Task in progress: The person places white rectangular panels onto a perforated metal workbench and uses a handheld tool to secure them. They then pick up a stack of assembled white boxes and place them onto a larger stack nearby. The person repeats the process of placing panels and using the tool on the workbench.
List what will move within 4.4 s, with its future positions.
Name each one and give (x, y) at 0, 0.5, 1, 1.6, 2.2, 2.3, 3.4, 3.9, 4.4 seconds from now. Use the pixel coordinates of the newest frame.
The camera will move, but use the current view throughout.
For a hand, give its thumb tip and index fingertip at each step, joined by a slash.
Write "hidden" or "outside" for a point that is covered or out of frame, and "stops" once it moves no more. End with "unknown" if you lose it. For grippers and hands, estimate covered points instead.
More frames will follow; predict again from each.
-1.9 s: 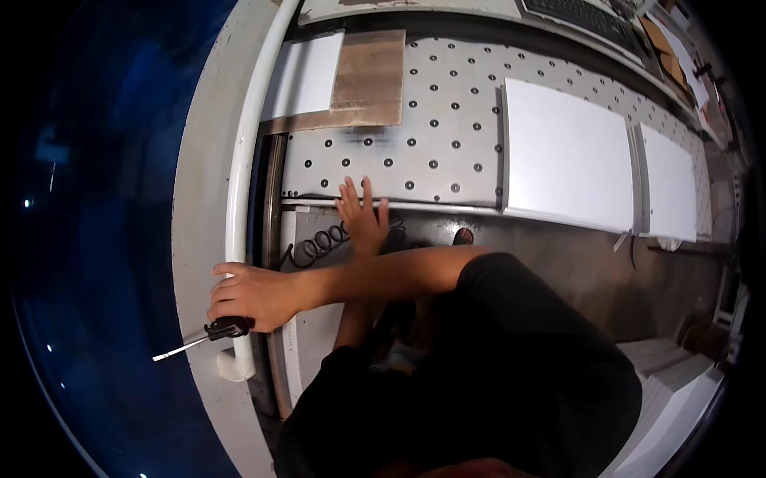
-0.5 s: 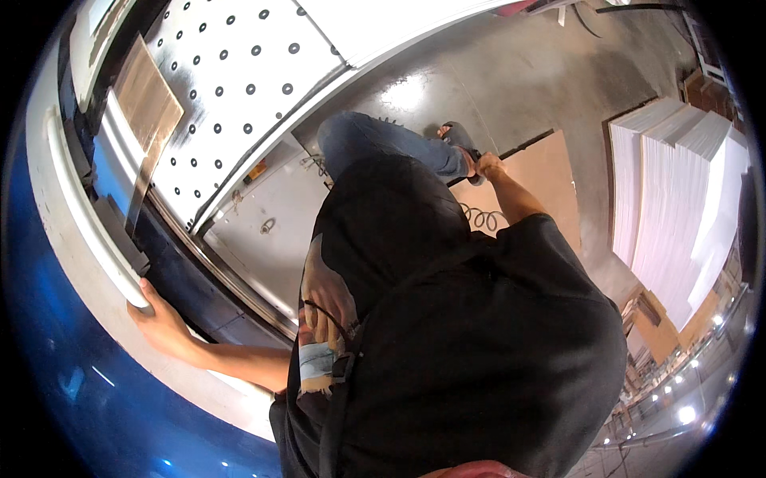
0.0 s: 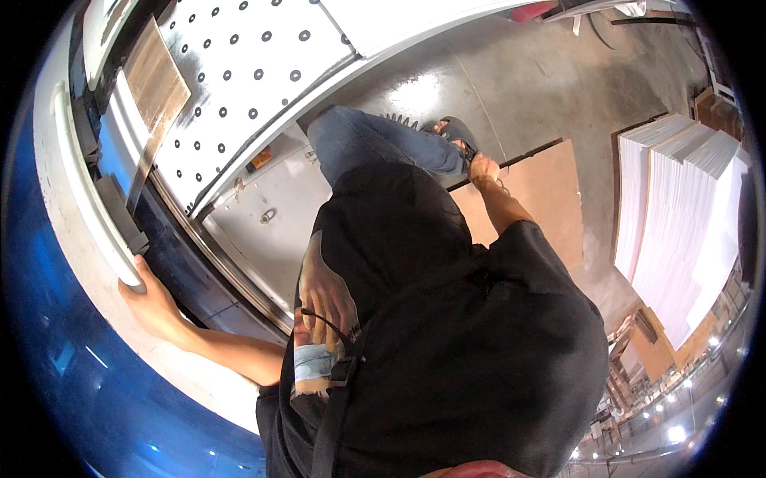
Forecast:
black air blow gun: (468, 154) (475, 140) (458, 131) (568, 3) (455, 69) (500, 28) (381, 75) (368, 37) (362, 4)
left hand: (138, 255)/(122, 275) (141, 257)/(125, 274) (141, 256)/(124, 272) (140, 255)/(127, 269) (305, 44)/(299, 34) (337, 24)/(328, 17) (239, 93)/(258, 107) (207, 116)/(222, 103) (174, 104)/(158, 107)
right hand: (476, 157)/(478, 161) (477, 152)/(482, 146) (471, 133)/(450, 114) outside/(549, 25) (447, 95)/(442, 89) (485, 41)/(471, 31) (379, 100)/(400, 96) (350, 52)/(372, 62) (349, 21)/(387, 45)

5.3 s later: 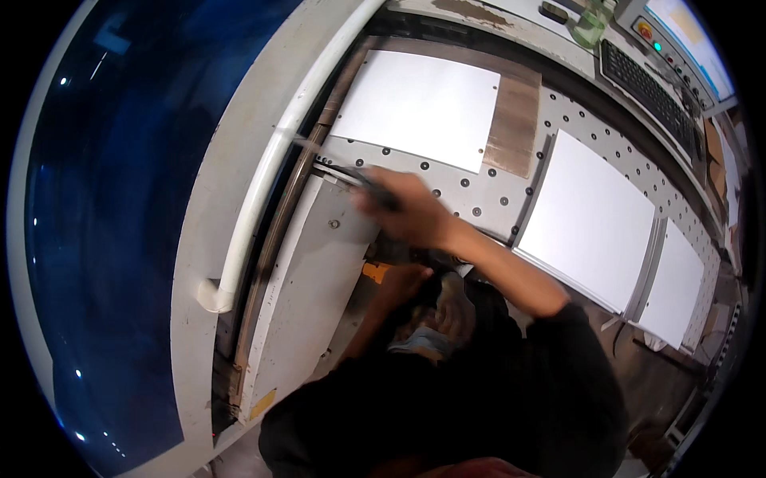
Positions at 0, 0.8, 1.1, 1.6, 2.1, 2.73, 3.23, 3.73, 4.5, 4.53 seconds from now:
black air blow gun: (377, 191) (247, 219) stops
white rectangular panel: (419, 108) (425, 102) (426, 106) (528, 161) (627, 282) (665, 286) (675, 283) stops
white rectangular panel: (589, 221) (589, 221) (589, 221) (589, 221) (589, 221) (589, 221) (589, 221) (587, 215) (528, 160) (520, 154)
brown wooden board: (512, 119) (512, 119) (512, 119) (512, 119) (512, 119) (512, 119) (512, 119) (434, 89) (414, 79) (412, 79)
left hand: (428, 272)/(426, 272) (349, 128)/(332, 113) (350, 115)/(327, 108) (416, 124)/(403, 134) (585, 238)/(586, 205) (639, 303)/(640, 263) (612, 229)/(620, 206) (423, 107)/(392, 85) (392, 87)/(367, 71) (391, 85)/(368, 71)
right hand: (357, 203)/(367, 202) (440, 164)/(472, 140) (445, 160)/(472, 147) (551, 239)/(550, 220) (626, 360)/(627, 346) (652, 324)/(651, 336) (648, 318)/(659, 317) (615, 267)/(635, 264) (574, 210)/(597, 205) (568, 202)/(591, 197)

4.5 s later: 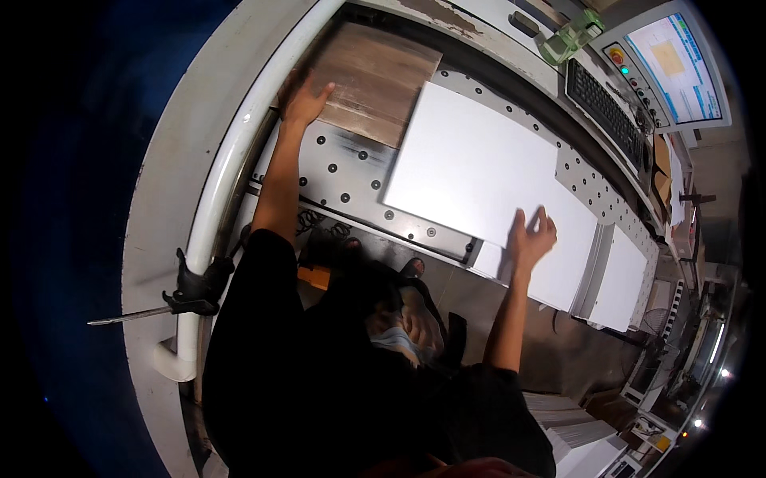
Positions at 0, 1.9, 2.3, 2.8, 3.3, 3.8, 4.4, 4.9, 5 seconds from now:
white rectangular panel: (473, 167) (318, 54) (315, 55) (309, 57) (314, 59) (326, 51) (336, 51) stops
brown wooden board: (365, 84) (393, 88) stops
left hand: (335, 85)/(309, 67) (310, 90)/(268, 86) (308, 92)/(269, 88) (297, 96)/(259, 92) (300, 96)/(262, 91) (304, 95)/(266, 89) (312, 89)/(301, 105) (309, 90)/(281, 90) (391, 126)/(362, 106)
right hand: (519, 214)/(541, 208) (390, 163)/(414, 131) (394, 149)/(408, 123) (335, 125)/(341, 93) (325, 124)/(328, 92) (326, 124)/(330, 94) (339, 133)/(344, 109) (429, 294)/(423, 278) (495, 320)/(495, 307)

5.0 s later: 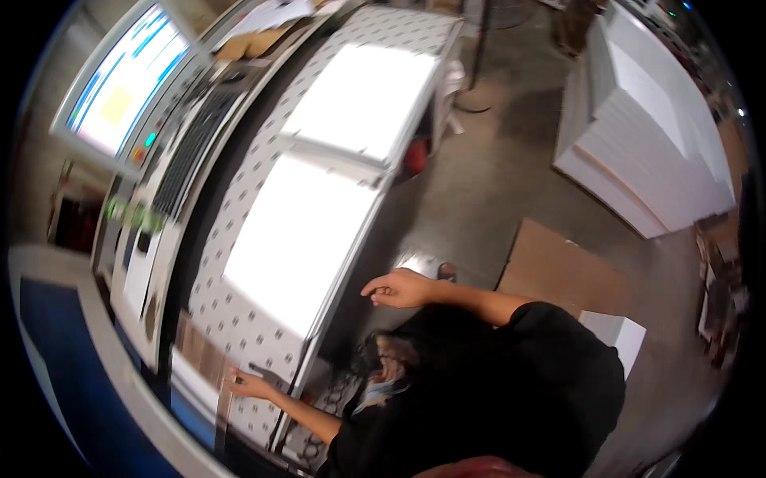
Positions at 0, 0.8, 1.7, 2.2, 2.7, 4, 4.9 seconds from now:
stack of white drilled panels: (359, 104) (359, 104) (359, 120) (400, 96) (360, 54) (364, 62) (551, 75)
left hand: (231, 374)/(224, 386) (305, 153)/(283, 170) (302, 176)/(306, 187) (341, 126)/(332, 140) (286, 118)/(282, 114) (278, 116)/(278, 119) (509, 40)/(504, 57)
right hand: (373, 302)/(363, 297) (401, 74)/(395, 68) (400, 92)/(392, 93) (438, 67)/(432, 84) (420, 47)/(409, 43) (408, 38)/(402, 29) (589, 90)/(578, 104)

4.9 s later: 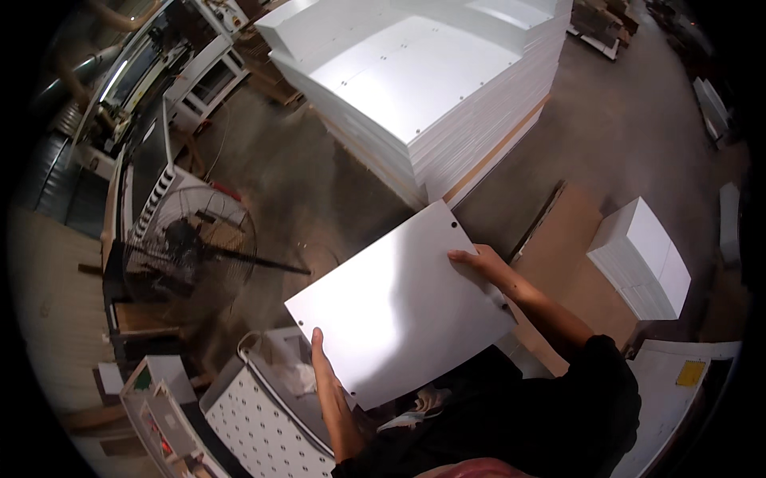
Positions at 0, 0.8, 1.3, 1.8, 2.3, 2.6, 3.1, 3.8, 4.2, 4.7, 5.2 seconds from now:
stack of white drilled panels: (399, 305) (426, 90) (429, 33) (433, 35) (426, 29) (414, 29) (399, 25) (405, 22) (402, 22) stops
left hand: (315, 328)/(331, 322) (359, 74)/(369, 89) (393, 2)/(384, 17) (391, 24)/(377, 17) (394, 46)/(377, 56) (378, 41)/(366, 49) (357, 34)/(355, 41) (377, 44)/(380, 53) (378, 41)/(371, 54) (372, 42)/(379, 45) (394, 49)/(389, 58)
right hand: (450, 252)/(450, 261) (485, 78)/(478, 102) (473, 30)/(464, 53) (467, 53)/(467, 73) (459, 56)/(455, 70) (438, 46)/(438, 66) (412, 33)/(416, 54) (429, 35)/(438, 40) (409, 26)/(436, 33) (481, 54)/(475, 59) (488, 80)/(482, 81)

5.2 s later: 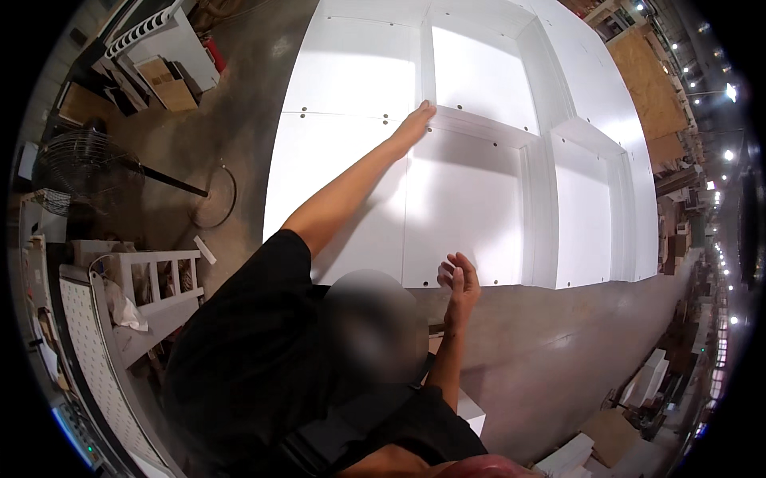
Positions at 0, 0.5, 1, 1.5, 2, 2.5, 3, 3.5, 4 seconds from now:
stack of white drilled panels: (481, 81) (476, 79) (481, 86) (466, 98) (485, 61) hidden hidden hidden hidden
left hand: (432, 106)/(424, 103) (428, 109)/(434, 112) (425, 113)/(434, 112) (426, 123)/(420, 107) (444, 120)/(431, 95) (326, 420)/(339, 423) outside unknown
right hand: (459, 267)/(459, 253) (437, 302)/(439, 289) (411, 340)/(417, 330) (368, 382)/(377, 378) (330, 409)/(341, 406) (271, 441)/(280, 441) outside unknown

